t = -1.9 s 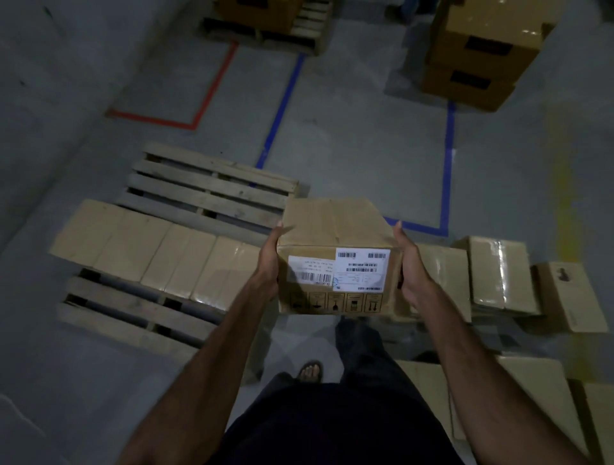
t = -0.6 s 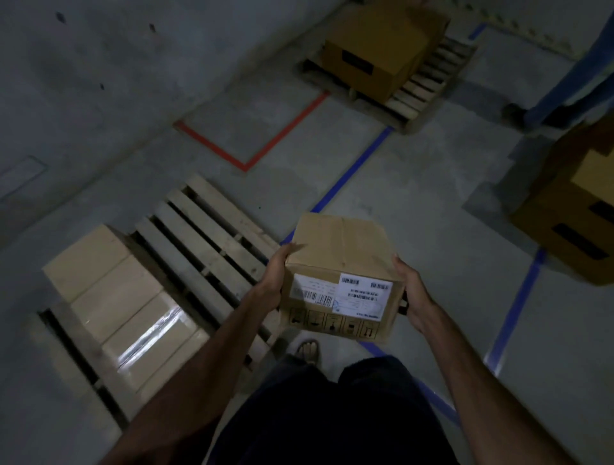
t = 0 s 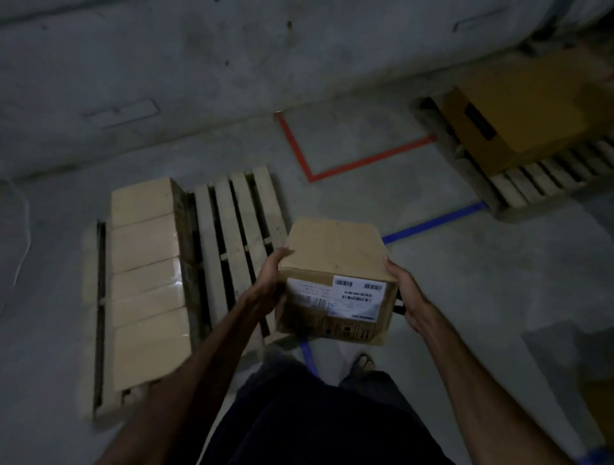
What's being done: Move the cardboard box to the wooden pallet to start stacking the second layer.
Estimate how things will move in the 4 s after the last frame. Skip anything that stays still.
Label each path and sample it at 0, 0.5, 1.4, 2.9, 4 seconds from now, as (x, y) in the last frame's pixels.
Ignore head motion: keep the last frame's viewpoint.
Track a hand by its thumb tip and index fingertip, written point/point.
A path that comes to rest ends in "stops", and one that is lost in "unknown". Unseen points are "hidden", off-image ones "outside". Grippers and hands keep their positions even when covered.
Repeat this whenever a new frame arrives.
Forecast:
brown cardboard box with white barcode labels: (337, 278) (335, 223) (271, 108) (209, 151) (213, 182)
left hand: (290, 248)/(302, 262) (285, 217)/(298, 226) (238, 119)/(251, 127) (225, 165)/(211, 168) (220, 192)/(215, 202)
right hand: (383, 256)/(370, 271) (365, 192)/(359, 205) (275, 77)/(280, 93) (210, 137)/(213, 138) (216, 169)/(213, 168)

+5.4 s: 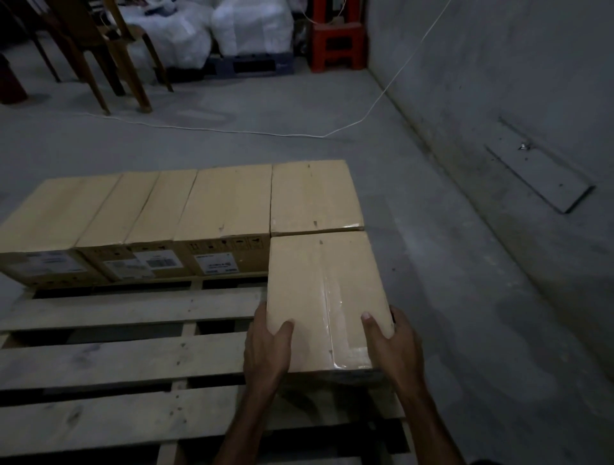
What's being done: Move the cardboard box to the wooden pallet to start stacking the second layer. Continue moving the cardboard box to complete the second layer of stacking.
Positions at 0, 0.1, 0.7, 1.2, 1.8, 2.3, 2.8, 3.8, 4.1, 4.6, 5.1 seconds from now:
left hand: (290, 317)/(264, 298) (293, 315)/(260, 291) (325, 219)/(307, 219) (324, 221)/(314, 205) stops
right hand: (367, 312)/(376, 308) (368, 312)/(378, 306) (293, 369)/(329, 327) (291, 364)/(327, 326) (294, 359)/(328, 322) (295, 358)/(329, 320) (298, 352)/(336, 307) unknown

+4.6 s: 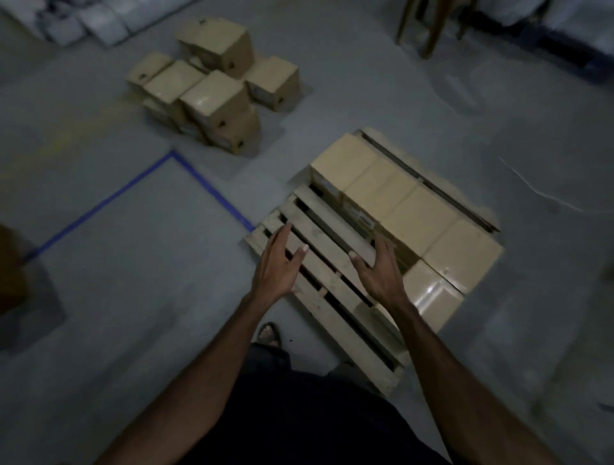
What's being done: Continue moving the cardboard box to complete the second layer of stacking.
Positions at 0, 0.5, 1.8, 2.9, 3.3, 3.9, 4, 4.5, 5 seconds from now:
brown cardboard box with taped center seam: (216, 101) (216, 101) (216, 101) (216, 101) (216, 101) (213, 102) (213, 102) (213, 78) (192, 23)
left hand: (304, 245)/(287, 221) (178, 217)/(162, 202) (113, 64)/(107, 63) (157, 47)/(158, 54) (187, 50)/(188, 54) (211, 77)/(210, 82) (212, 78)/(212, 81) (207, 57)/(207, 56) outside/(181, 1)
right hand: (350, 251)/(375, 231) (213, 200)/(236, 182) (145, 60)/(169, 59) (192, 44)/(212, 51) (210, 54)/(223, 61) (223, 89)/(231, 99) (224, 89)/(231, 98) (229, 66)/(233, 73) (204, 8)/(214, 22)

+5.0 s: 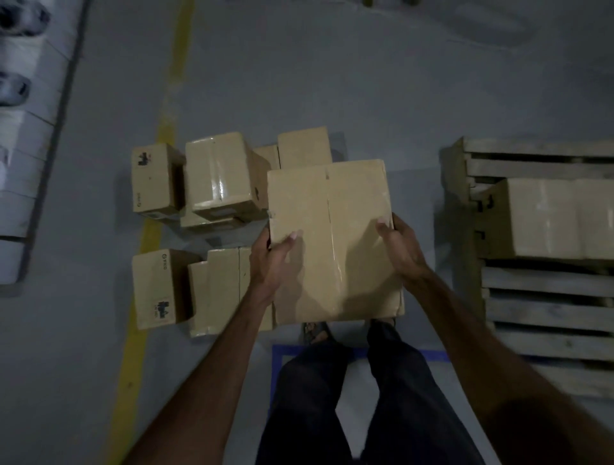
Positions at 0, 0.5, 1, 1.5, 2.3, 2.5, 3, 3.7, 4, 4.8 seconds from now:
brown cardboard box with taped center seam: (334, 242) (433, 271) outside outside outside outside outside outside outside outside
left hand: (297, 235)/(290, 223) (400, 247)/(383, 218) outside outside outside outside outside outside outside outside
right hand: (378, 216)/(378, 214) (520, 272)/(503, 262) outside outside outside outside outside outside outside outside

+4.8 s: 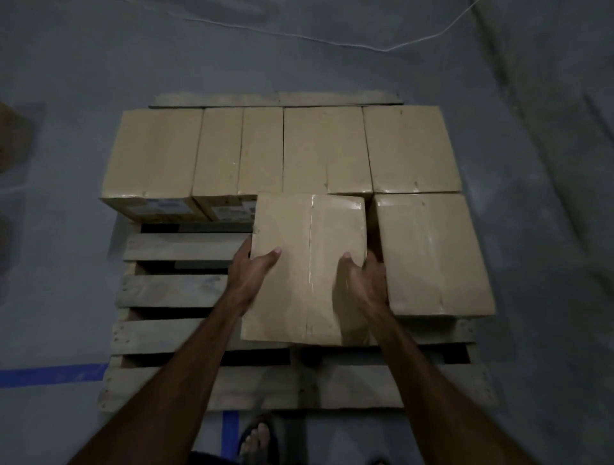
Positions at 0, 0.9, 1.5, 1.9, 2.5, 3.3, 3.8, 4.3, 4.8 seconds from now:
brown cardboard box with taped center seam: (308, 268) (317, 277) (321, 279) (333, 272) (336, 270) (337, 275) (333, 271) stops
left hand: (282, 249)/(268, 237) (292, 250)/(276, 239) (302, 258)/(277, 241) (311, 252)/(286, 237) (311, 248)/(289, 236) (316, 245)/(288, 223) (339, 208)/(326, 181) stops
right hand: (341, 249)/(355, 251) (341, 254)/(361, 249) (400, 234)/(424, 220) (424, 231)/(453, 222) (426, 231)/(454, 222) (340, 326)/(342, 274) (341, 321)/(342, 272) (340, 317)/(341, 272) (340, 316)/(341, 273)

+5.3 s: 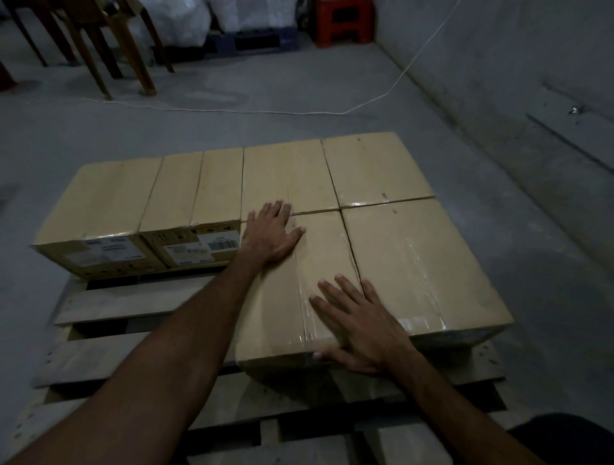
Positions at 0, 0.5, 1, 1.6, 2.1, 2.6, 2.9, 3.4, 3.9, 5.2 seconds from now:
brown cardboard box with taped center seam: (296, 288) (294, 266) (294, 266) (294, 266) (294, 266) (294, 266) (294, 266) hidden hidden hidden
left hand: (302, 225)/(286, 203) (307, 227)/(290, 205) (306, 226)/(290, 200) outside unknown
right hand: (314, 349)/(313, 292) (321, 323)/(325, 272) (315, 232)/(333, 205) (275, 225)/(334, 185) unknown

